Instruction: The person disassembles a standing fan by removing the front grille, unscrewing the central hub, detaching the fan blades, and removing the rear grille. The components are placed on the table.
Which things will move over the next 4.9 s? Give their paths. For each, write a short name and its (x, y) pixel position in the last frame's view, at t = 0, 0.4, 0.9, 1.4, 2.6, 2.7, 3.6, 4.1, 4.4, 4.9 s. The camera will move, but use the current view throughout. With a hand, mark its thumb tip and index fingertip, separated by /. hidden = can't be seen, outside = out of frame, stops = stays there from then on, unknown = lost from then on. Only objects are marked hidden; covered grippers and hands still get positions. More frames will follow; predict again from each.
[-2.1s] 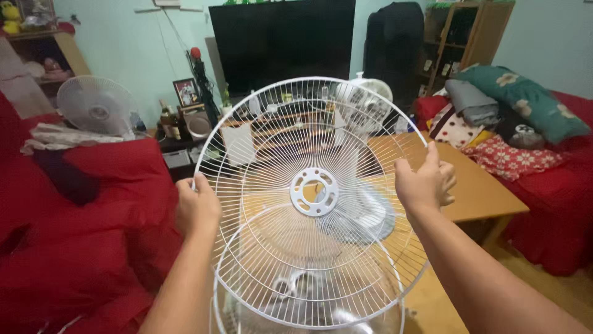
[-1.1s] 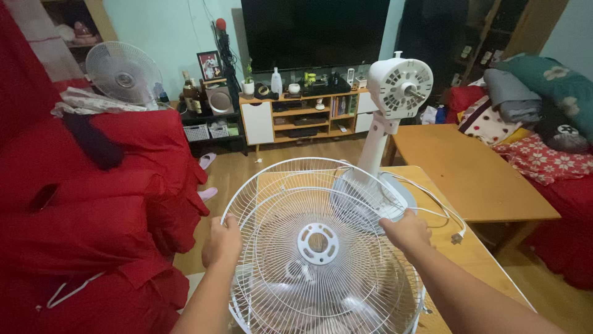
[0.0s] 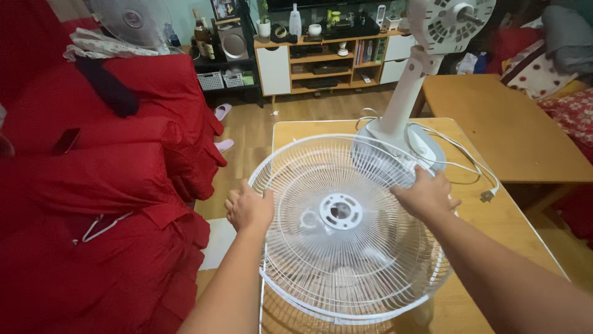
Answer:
white wire rear fan grille: (341, 212) (373, 234) (388, 243) stops
left hand: (269, 192)/(246, 184) (281, 205)/(259, 182) (321, 223)/(290, 198) (330, 217)/(308, 180) (362, 259)/(334, 222) (364, 258)/(335, 221) (415, 157)/(389, 117) (460, 86)/(441, 42) (470, 59)/(451, 3) (457, 55)/(449, 10)
right hand: (390, 190)/(420, 166) (364, 214)/(389, 182) (353, 247)/(370, 213) (384, 252)/(403, 203) (445, 296)/(468, 235) (446, 297)/(470, 235) (460, 171)/(514, 114) (480, 91)/(540, 32) (470, 65)/(511, 12) (479, 45)/(496, 7)

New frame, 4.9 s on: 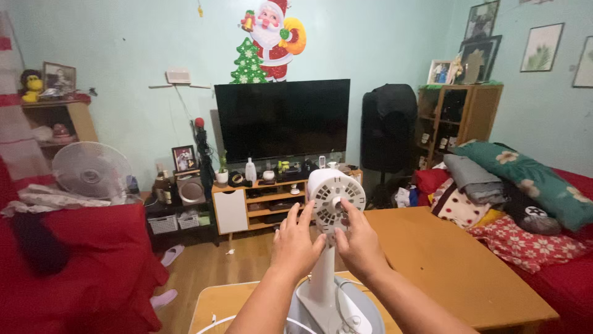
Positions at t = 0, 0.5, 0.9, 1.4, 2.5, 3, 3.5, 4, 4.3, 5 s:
left hand: (324, 238)/(309, 201) (323, 236)/(305, 193) (325, 230)/(319, 181) (322, 215)/(328, 173) (293, 270)/(294, 221) (272, 325)/(267, 269) outside/(250, 323) outside outside outside
right hand: (338, 230)/(342, 201) (342, 225)/(339, 210) (340, 223)/(335, 211) (339, 218)/(334, 212) (314, 260)/(314, 238) (297, 320)/(299, 294) outside/(327, 326) outside outside outside

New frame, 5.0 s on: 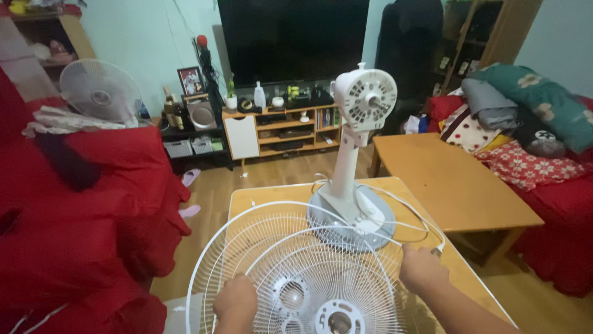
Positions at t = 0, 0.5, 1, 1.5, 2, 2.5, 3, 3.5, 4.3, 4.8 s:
white wire rear fan grille: (338, 314) (369, 282) (370, 192) (386, 130) (405, 62) (414, 22) (417, 13) (420, 15) outside (417, 19)
left hand: (243, 286)/(242, 284) (244, 232)/(242, 238) (232, 146)/(237, 141) (247, 95)/(250, 95) (264, 58)/(265, 56) (278, 53)/(277, 45) (276, 58)/(275, 50) (283, 38)/(281, 31) (286, 42)/(286, 32) (287, 49)/(287, 39)
right hand: (409, 263)/(407, 252) (418, 232)/(434, 208) (438, 154)/(469, 127) (470, 118)/(517, 79) (464, 91)/(536, 39) (385, 122)/(401, 90) (377, 126)/(396, 86) (374, 121)/(394, 78) (375, 127)/(402, 85) (374, 123)/(392, 84)

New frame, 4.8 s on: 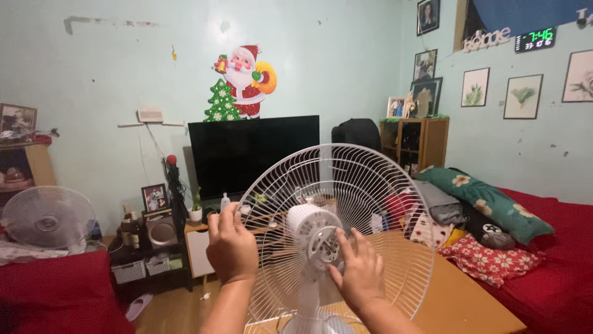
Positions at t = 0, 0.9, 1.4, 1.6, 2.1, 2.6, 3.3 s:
left hand: (236, 212)/(236, 204) (235, 212)/(233, 205) (237, 210)/(235, 202) (239, 204)/(238, 197) (238, 211)/(236, 204) (237, 218)/(235, 211) (245, 202)/(244, 196)
right hand: (330, 267)/(340, 229) (325, 258)/(334, 225) (322, 256)/(331, 229) (320, 251)/(331, 224) (322, 246)/(330, 223) (325, 245)/(331, 227) (329, 246)/(335, 230)

